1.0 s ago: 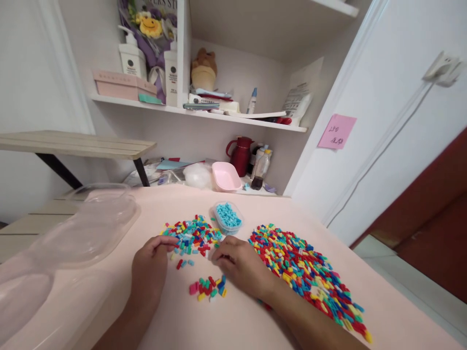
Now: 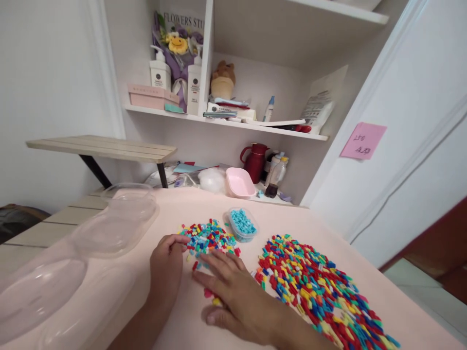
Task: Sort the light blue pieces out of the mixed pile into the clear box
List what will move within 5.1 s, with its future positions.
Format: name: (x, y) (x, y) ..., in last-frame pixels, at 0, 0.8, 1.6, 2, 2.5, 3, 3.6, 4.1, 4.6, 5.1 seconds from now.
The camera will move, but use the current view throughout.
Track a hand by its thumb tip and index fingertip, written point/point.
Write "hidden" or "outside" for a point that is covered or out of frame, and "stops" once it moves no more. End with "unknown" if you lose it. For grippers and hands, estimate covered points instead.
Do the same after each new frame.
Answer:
small bunch of mixed-colour plastic pieces: (214, 296) hidden (249, 287) stops
red plastic piece: (195, 265) (195, 265) (195, 265) (219, 267) (217, 263) stops
light blue plastic piece: (211, 264) (211, 264) (211, 264) (211, 264) (211, 264) (211, 264) (221, 271) (236, 231) hidden hidden
left hand: (180, 245)/(188, 242) (182, 248)/(191, 247) (198, 253)/(206, 250) (207, 258)/(216, 255) (201, 256)/(211, 257) (198, 255)/(209, 254) (198, 255)/(209, 256) (192, 249)/(201, 249) (191, 248)/(200, 247) (186, 243)/(193, 240)
right hand: (206, 327)/(194, 276) (219, 286)/(208, 254) (235, 263)/(232, 267) (234, 265)/(228, 271) (255, 228)/(250, 225) (231, 271)/(221, 264) (225, 276)/(212, 270) (247, 237)/(239, 235) (232, 255)/(220, 254) (223, 272)/(213, 274)

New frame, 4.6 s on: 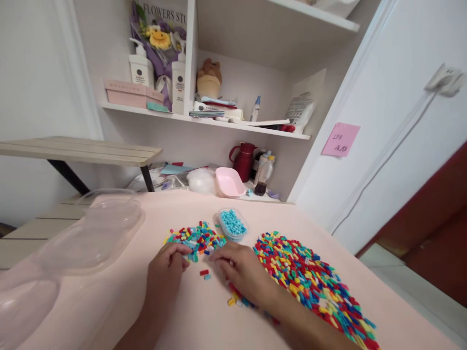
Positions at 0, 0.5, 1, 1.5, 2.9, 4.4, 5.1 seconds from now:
red plastic piece: (204, 272) (204, 272) (204, 272) (204, 272) (220, 263) hidden hidden
left hand: (180, 256)/(189, 254) (173, 252)/(181, 247) (165, 252)/(171, 245) (169, 252)/(175, 247) (200, 272)/(218, 269) (183, 250)/(185, 236) (199, 272)/(209, 252)
right hand: (222, 260)/(209, 260) (214, 278)/(203, 281) (232, 262)/(232, 266) (234, 264)/(231, 269) (231, 264)/(223, 256) (237, 276)/(226, 257) (238, 264)/(232, 260)

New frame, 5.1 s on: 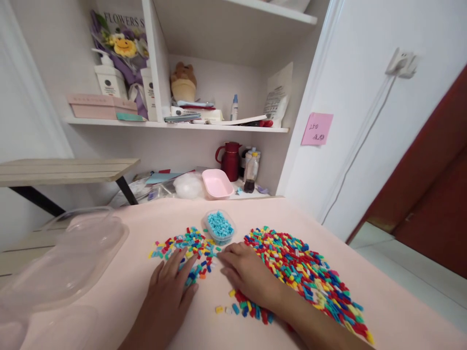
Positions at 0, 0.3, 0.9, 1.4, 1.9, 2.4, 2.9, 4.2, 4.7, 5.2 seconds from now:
light blue plastic piece: hidden hidden hidden hidden hidden hidden hidden (223, 271) (227, 250) (228, 221)
left hand: (188, 282)/(197, 259) (191, 284)/(201, 262) (195, 284)/(203, 266) (180, 267)/(186, 253) (187, 275)/(194, 255) (199, 291)/(212, 272) (187, 264)/(194, 260) (174, 259)/(182, 261) (168, 258)/(178, 260) (166, 257)/(173, 259)
right hand: (226, 268)/(220, 265) (225, 267)/(216, 266) (227, 270)/(218, 265) (226, 263)/(211, 250) (232, 262)/(216, 251) (227, 262)/(220, 264) (226, 268)/(216, 270) (230, 267)/(227, 272) (229, 249)/(231, 254) (230, 219)/(224, 220)

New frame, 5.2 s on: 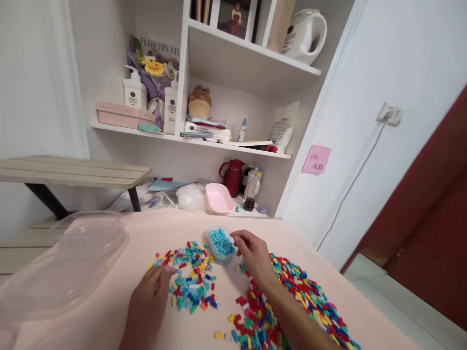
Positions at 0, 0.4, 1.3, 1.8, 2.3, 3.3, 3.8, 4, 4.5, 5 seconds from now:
light blue plastic piece: hidden hidden hidden hidden hidden hidden hidden (205, 292) (213, 277) hidden
right hand: (235, 238)/(228, 238) (223, 279)/(211, 279) (216, 290)/(208, 292) (232, 249)/(228, 243) (211, 289)/(201, 290) (234, 249)/(229, 243) (216, 298)/(204, 291) (213, 296)/(202, 294) (219, 276)/(213, 275) (249, 236)/(245, 228)

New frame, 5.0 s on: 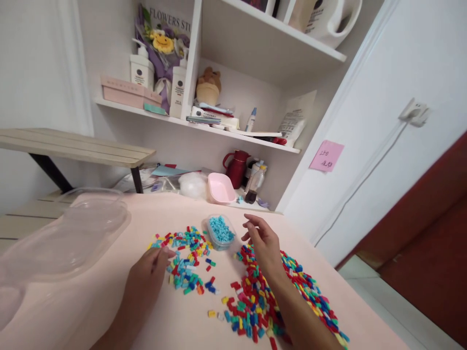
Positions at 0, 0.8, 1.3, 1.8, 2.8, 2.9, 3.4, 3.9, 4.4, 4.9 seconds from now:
light blue plastic piece: hidden (180, 299) (180, 299) (180, 299) (180, 299) (180, 299) (181, 303) (212, 245) hidden hidden
right hand: (249, 225)/(245, 217) (201, 292)/(189, 290) (221, 267)/(208, 267) (201, 289)/(188, 287) (232, 234)/(229, 225) (238, 231)/(233, 225) (187, 300)/(183, 299) (217, 247)/(216, 248) (212, 265)/(195, 255) (211, 270)/(197, 270)

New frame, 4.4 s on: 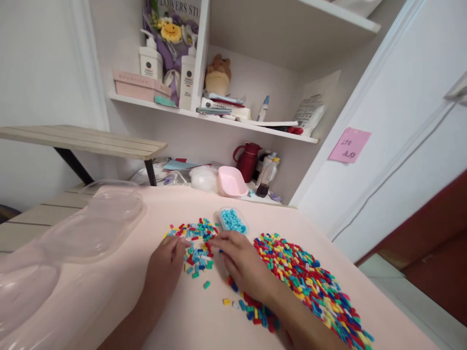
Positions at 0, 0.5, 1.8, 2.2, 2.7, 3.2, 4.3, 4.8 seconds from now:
left hand: (183, 241)/(190, 246) (188, 242)/(193, 251) (164, 279)/(182, 268) (169, 300)/(196, 282) (171, 259)/(184, 256) (169, 265)/(183, 261) (164, 261)/(177, 258) (163, 258)/(175, 254)
right hand: (226, 255)/(209, 245) (225, 260)/(211, 259) (215, 282)/(205, 278) (214, 280)/(199, 274) (212, 251)/(208, 253) (231, 272)/(227, 271) (220, 273)/(215, 269) (218, 302)/(210, 298)

